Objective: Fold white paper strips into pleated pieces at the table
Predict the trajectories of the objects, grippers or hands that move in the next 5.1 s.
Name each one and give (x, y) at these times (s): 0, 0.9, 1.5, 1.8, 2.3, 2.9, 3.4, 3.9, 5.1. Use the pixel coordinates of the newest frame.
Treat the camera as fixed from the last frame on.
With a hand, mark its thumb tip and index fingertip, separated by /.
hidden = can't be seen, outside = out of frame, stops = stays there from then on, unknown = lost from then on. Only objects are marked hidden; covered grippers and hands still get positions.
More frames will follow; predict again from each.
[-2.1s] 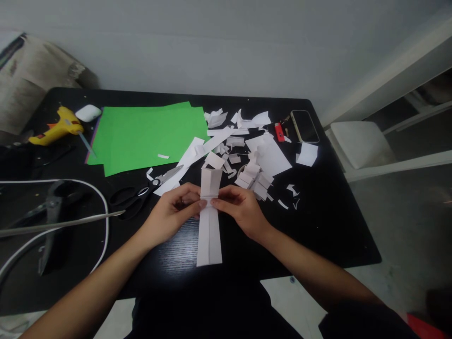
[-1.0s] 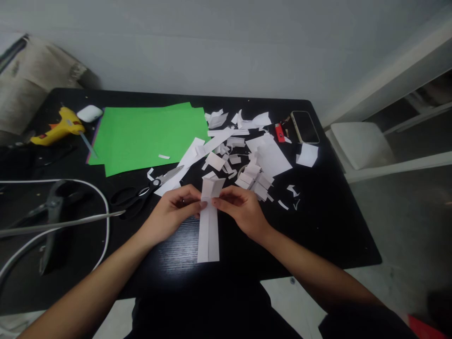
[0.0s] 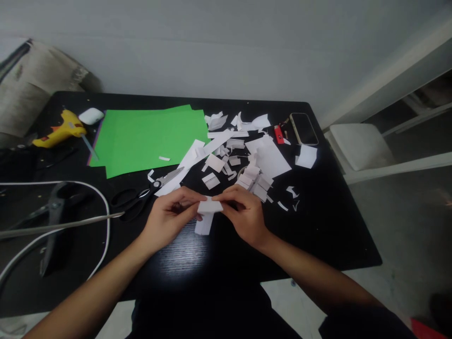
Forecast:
folded white paper strip: (208, 211) (211, 214) (210, 204) (210, 196) (208, 194) (209, 194) (209, 193) (208, 195) (212, 192)
right hand: (213, 203)/(213, 201) (213, 210)/(213, 205) (212, 210)/(213, 207) (211, 207)/(213, 207) (211, 207)/(218, 202) (211, 205)/(219, 201) (210, 204)/(218, 201) (211, 201)/(219, 200) (213, 203)/(219, 182)

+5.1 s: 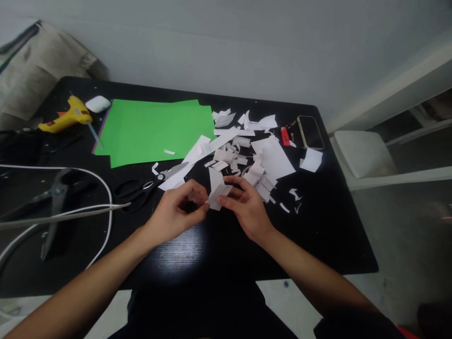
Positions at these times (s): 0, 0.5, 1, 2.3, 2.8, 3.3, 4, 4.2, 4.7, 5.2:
folded white paper strip: (217, 188) (219, 188) (221, 191) (217, 213) (219, 211) (216, 218) (215, 219) (214, 219) (214, 215) (219, 211)
left hand: (208, 206)/(205, 202) (209, 202)/(210, 199) (209, 200)/(208, 199) (208, 203)/(208, 204) (208, 199)/(207, 205) (211, 203)/(209, 208) (210, 203)/(208, 207) (211, 202)/(210, 205) (207, 195)/(208, 199) (207, 194)/(207, 200)
right hand: (217, 199)/(224, 179) (218, 199)/(226, 185) (219, 198)/(228, 173) (214, 208)/(215, 210) (216, 204)/(217, 208) (211, 209)/(213, 213) (211, 210)/(213, 214) (211, 210)/(212, 213) (212, 207)/(214, 211) (217, 200)/(218, 204)

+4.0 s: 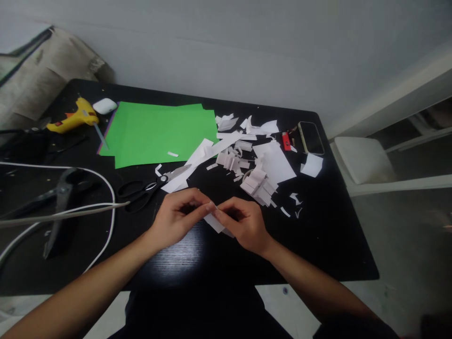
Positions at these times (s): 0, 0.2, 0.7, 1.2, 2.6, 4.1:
folded white paper strip: (217, 221) (216, 221) (216, 217) (221, 213) (221, 212) (210, 207)
left hand: (213, 205)/(210, 210) (214, 205)/(212, 207) (210, 198)/(211, 201) (209, 197)/(209, 202) (209, 204)/(213, 191) (211, 198)/(208, 208)
right hand: (213, 212)/(215, 216) (214, 212)/(214, 216) (214, 209)/(216, 213) (220, 203)/(220, 206) (230, 201)/(219, 195) (221, 194)/(221, 194)

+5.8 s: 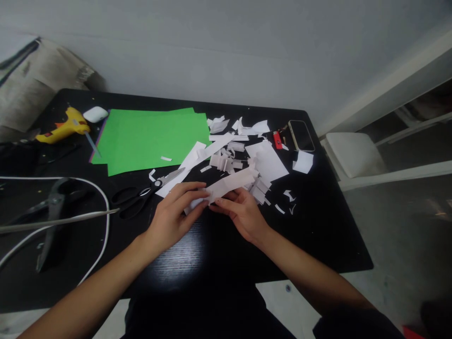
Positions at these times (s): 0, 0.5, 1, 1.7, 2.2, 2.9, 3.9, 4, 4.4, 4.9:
folded white paper strip: (220, 189) (219, 191) (214, 190) (208, 194) (210, 193) (209, 195) (206, 193) (205, 191) (215, 194) (210, 195)
left hand: (203, 202)/(209, 195) (203, 197)/(199, 194) (202, 196)/(197, 194) (206, 203)/(204, 196) (205, 203)/(205, 199) (204, 206)/(204, 205) (208, 215)/(206, 211) (210, 216)/(207, 210) (209, 213)/(208, 203) (208, 213)/(210, 207)
right hand: (216, 200)/(218, 185) (212, 205)/(213, 191) (211, 205)/(221, 192) (213, 202)/(214, 197) (212, 205)/(215, 200) (212, 205)/(215, 201) (214, 207)/(219, 202) (213, 206)/(217, 201) (214, 203)/(215, 194) (214, 203)/(215, 195)

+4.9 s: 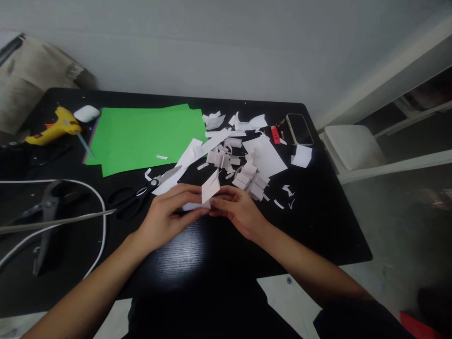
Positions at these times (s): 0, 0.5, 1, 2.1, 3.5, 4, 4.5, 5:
folded white paper strip: (207, 193) (206, 195) (208, 196) (196, 189) (205, 211) (204, 200) (198, 197) (207, 200)
left hand: (206, 211)/(207, 205) (206, 213)/(203, 210) (205, 216)/(203, 212) (195, 212)/(185, 165) (200, 225)/(200, 214) (198, 211)/(198, 206) (205, 206)/(204, 203) (203, 203)/(199, 201)
right hand: (211, 201)/(212, 192) (210, 204)/(212, 196) (211, 201)/(210, 199) (213, 199)/(215, 189) (209, 223)/(202, 215) (208, 210)/(203, 211) (210, 210)/(209, 206) (210, 203)/(214, 201)

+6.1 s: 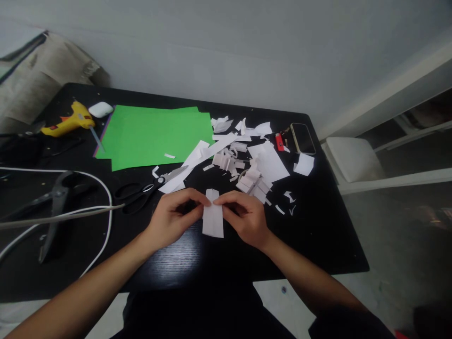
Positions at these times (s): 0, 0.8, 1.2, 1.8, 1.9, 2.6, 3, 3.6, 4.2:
folded white paper strip: (213, 214) (213, 194) (214, 192) (225, 188) (226, 191) (221, 215) (207, 222) (209, 212) (208, 210)
left hand: (204, 204)/(209, 205) (208, 200)/(205, 192) (208, 199)/(205, 193) (189, 181)/(189, 177) (191, 184)/(194, 178) (207, 208)/(208, 211) (205, 209)/(211, 210) (206, 209)/(213, 207) (206, 206)/(208, 207)
right hand: (218, 206)/(214, 206) (216, 204)/(218, 199) (217, 202)/(219, 196) (224, 194)/(229, 196) (224, 194)/(229, 198) (221, 205)/(219, 207) (213, 210)/(215, 205) (216, 206)/(218, 203) (214, 206)/(215, 204)

